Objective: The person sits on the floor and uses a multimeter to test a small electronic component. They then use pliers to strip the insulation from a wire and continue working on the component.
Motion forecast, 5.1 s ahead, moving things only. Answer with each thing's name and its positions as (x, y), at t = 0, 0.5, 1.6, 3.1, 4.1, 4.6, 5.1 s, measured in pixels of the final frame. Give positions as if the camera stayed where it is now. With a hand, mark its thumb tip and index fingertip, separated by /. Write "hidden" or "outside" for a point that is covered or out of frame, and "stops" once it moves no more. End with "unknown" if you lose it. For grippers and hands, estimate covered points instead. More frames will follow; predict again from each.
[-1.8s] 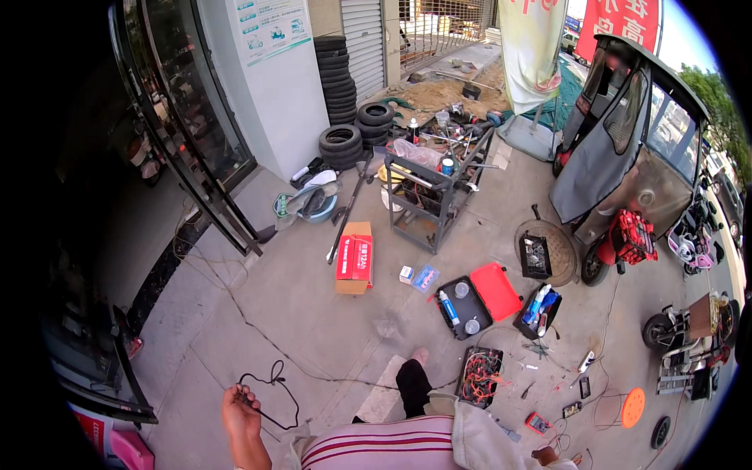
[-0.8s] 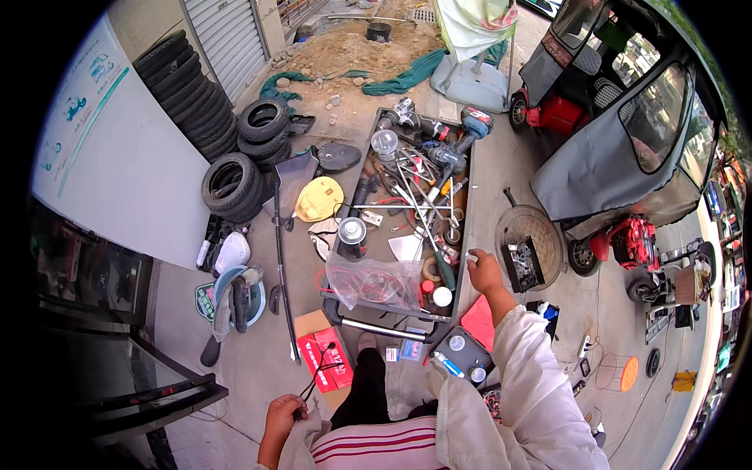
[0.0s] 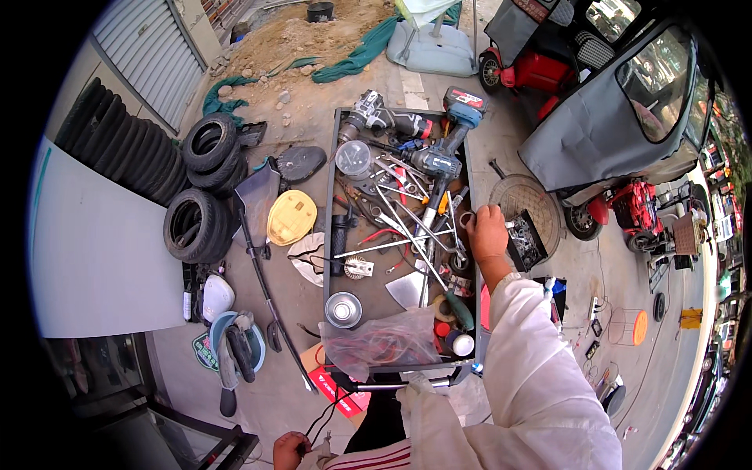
black power cable: (324, 415) (339, 426) outside outside outside outside outside
roll of black electrical tape: (468, 220) (513, 387) outside outside hidden hidden hidden
left hand: (296, 435)/(301, 437) (303, 440)/(307, 445) outside unknown
right hand: (478, 218)/(483, 219) (517, 388)/(517, 376) outside outside outside outside outside

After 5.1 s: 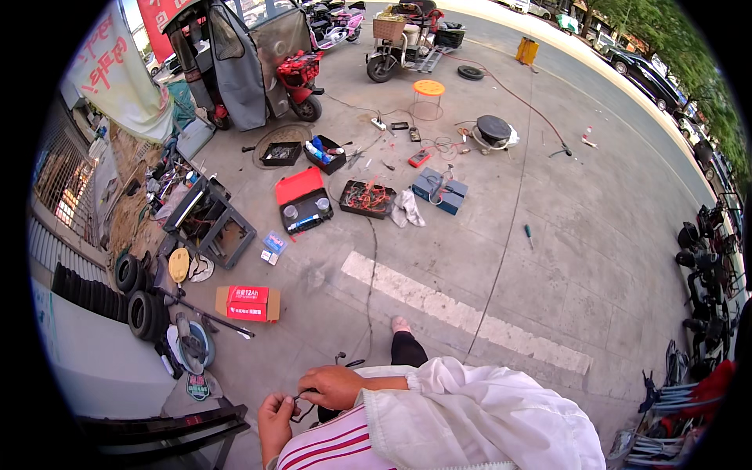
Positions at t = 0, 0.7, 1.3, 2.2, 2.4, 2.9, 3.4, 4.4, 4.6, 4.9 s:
black power cable: (304, 397) (292, 417) (292, 409) (266, 424) (260, 434) (255, 431) (221, 399) (320, 344) (391, 307) (441, 319)
roll of black electrical tape: hidden hidden hidden hidden hidden hidden hidden (363, 327) (442, 299) (480, 323)
left hand: (289, 398)/(292, 401) (279, 418)/(281, 421) (284, 414)/(287, 414) (254, 423)/(261, 423) (253, 435)/(259, 435) (238, 434)/(243, 434) (214, 401)/(221, 399) (304, 337)/(314, 340) (376, 307)/(386, 310) (416, 316)/(426, 321)
right hand: (307, 397)/(307, 393) (295, 416)/(297, 412) (296, 406)/(296, 402) (270, 383)/(250, 373) (270, 404)/(254, 398) (265, 439)/(260, 441) unknown

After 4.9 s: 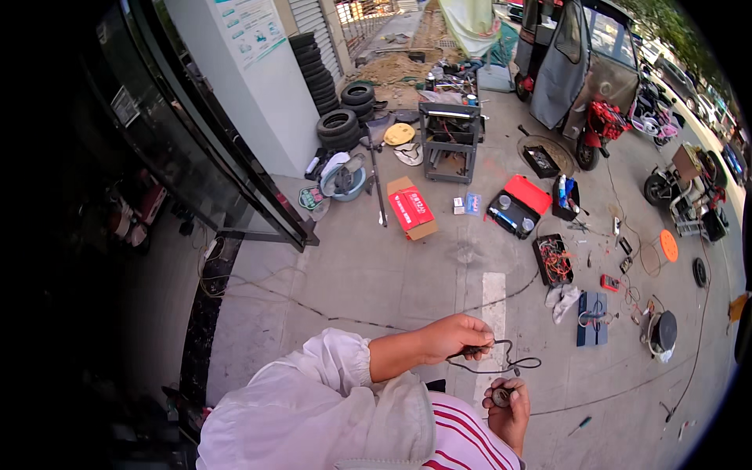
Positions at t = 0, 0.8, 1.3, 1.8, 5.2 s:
black power cable: (496, 358) (254, 303) (173, 295) (133, 303) (150, 221)
roll of black electrical tape: (503, 396) (251, 320) (182, 297) (146, 260) hidden
left hand: (490, 337)/(489, 347) (240, 324)/(244, 333) (170, 305)/(174, 307) (125, 311)/(126, 310) (155, 216)/(153, 216)
right hand: (513, 395)/(506, 383) (249, 307)/(250, 313) (180, 290)/(180, 297) (146, 256)/(147, 259) (151, 204)/(150, 205)

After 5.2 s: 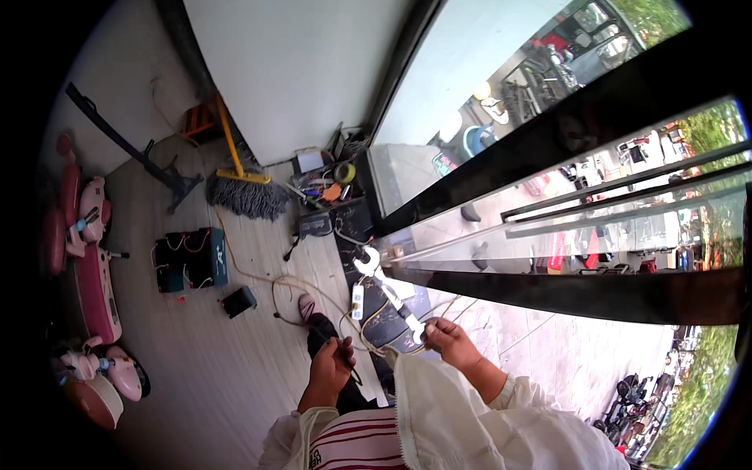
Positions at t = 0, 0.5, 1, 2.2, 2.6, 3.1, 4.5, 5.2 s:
black power cable: (348, 362) (523, 369) (614, 361) (655, 266) (657, 253) (660, 237) (630, 204) (634, 208)
silver open-end wrench: (392, 296) (544, 355) (610, 373) (654, 262) (658, 243) (661, 227) (637, 210) (639, 218)
strip of black tape: (403, 310) (546, 357) (610, 370) (655, 260) (659, 241) (661, 225) (636, 210) (640, 218)
left hand: (331, 340)/(336, 343) (522, 361)/(523, 367) (611, 354)/(605, 356) (655, 261)/(654, 263) (659, 243)/(658, 245) (660, 226)/(661, 227) (635, 208)/(636, 209) (637, 216)/(638, 215)
right hand: (428, 328)/(423, 335) (557, 427)/(552, 424) (623, 377)/(616, 379) (623, 334)/(622, 334) (636, 313)/(633, 315) (654, 274)/(652, 275) (626, 197)/(624, 194) (611, 194)/(610, 191)

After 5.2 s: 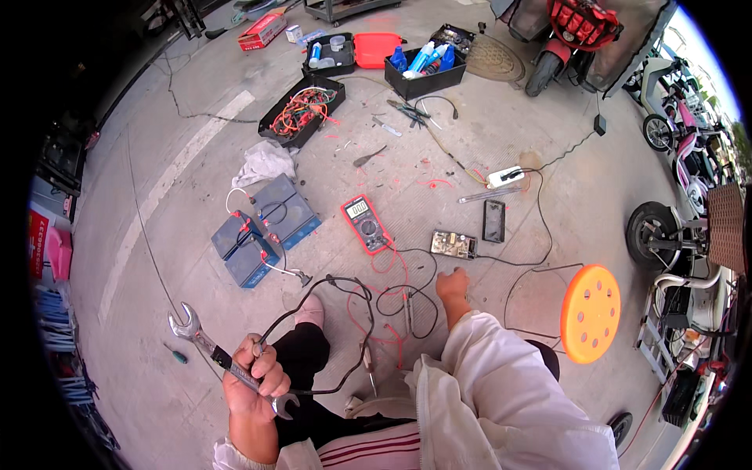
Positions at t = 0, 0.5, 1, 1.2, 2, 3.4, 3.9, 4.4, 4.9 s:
black power cable: (327, 323) (294, 430) (284, 426) (290, 407) (350, 393) (349, 358) (340, 350) (365, 351) (403, 355)
silver open-end wrench: (231, 364) (275, 438) (316, 450) (333, 427) (343, 423) (359, 393) (353, 375) (370, 383) (490, 379)
strip of black tape: (221, 356) (281, 447) (313, 453) (331, 443) (363, 432) (362, 389) (361, 399) (386, 386) (507, 377)
left hand: (245, 340)/(252, 350) (269, 419)/(286, 425) (287, 433)/(298, 429) (303, 417)/(303, 413) (347, 397)/(334, 396) (327, 365)/(327, 367) (319, 354)/(315, 355) (373, 364)/(364, 365) (405, 369)/(399, 362)
right hand: (443, 275)/(458, 271) outside outside (337, 452)/(342, 453) (384, 434)/(370, 434) (377, 414)/(374, 380) (374, 416)/(377, 415) (397, 370)/(403, 376) (528, 378)/(529, 378)

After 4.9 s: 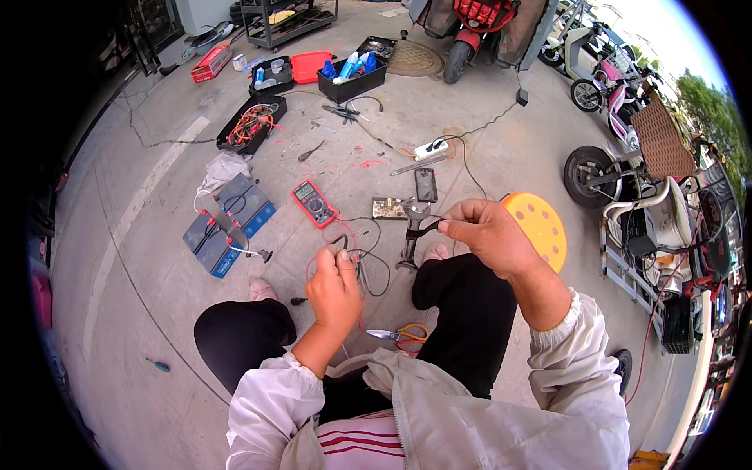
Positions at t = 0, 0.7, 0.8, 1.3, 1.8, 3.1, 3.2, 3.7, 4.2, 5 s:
black power cable: (341, 243) (335, 259) (335, 261) (329, 291) (295, 277) (337, 279) (341, 281) (375, 265) (372, 269) (346, 259)
silver open-end wrench: (412, 236) (527, 198) (512, 206) (371, 214) (341, 207) (398, 250) (400, 240) stops
strip of black tape: (425, 229) (542, 175) (527, 186) (403, 214) (359, 250) (402, 248) (403, 247) (395, 242) (391, 245) (386, 246)
left hand: (345, 255)/(340, 254) (369, 206)/(380, 213) (384, 195)/(396, 202) (353, 211)/(366, 221) (308, 201)/(304, 206) (382, 258)/(376, 265) (386, 257)/(382, 265) (362, 241)/(365, 244) (386, 248)/(383, 246) (376, 248)/(371, 245)
right hand: (443, 223)/(447, 230) (574, 165)/(572, 161) (566, 169)/(565, 169) (455, 199)/(460, 188) (380, 311)/(394, 307) (404, 236)/(408, 246) (408, 234)/(410, 244) (396, 235)/(394, 242) (397, 235)/(390, 248) (430, 252)/(426, 261)

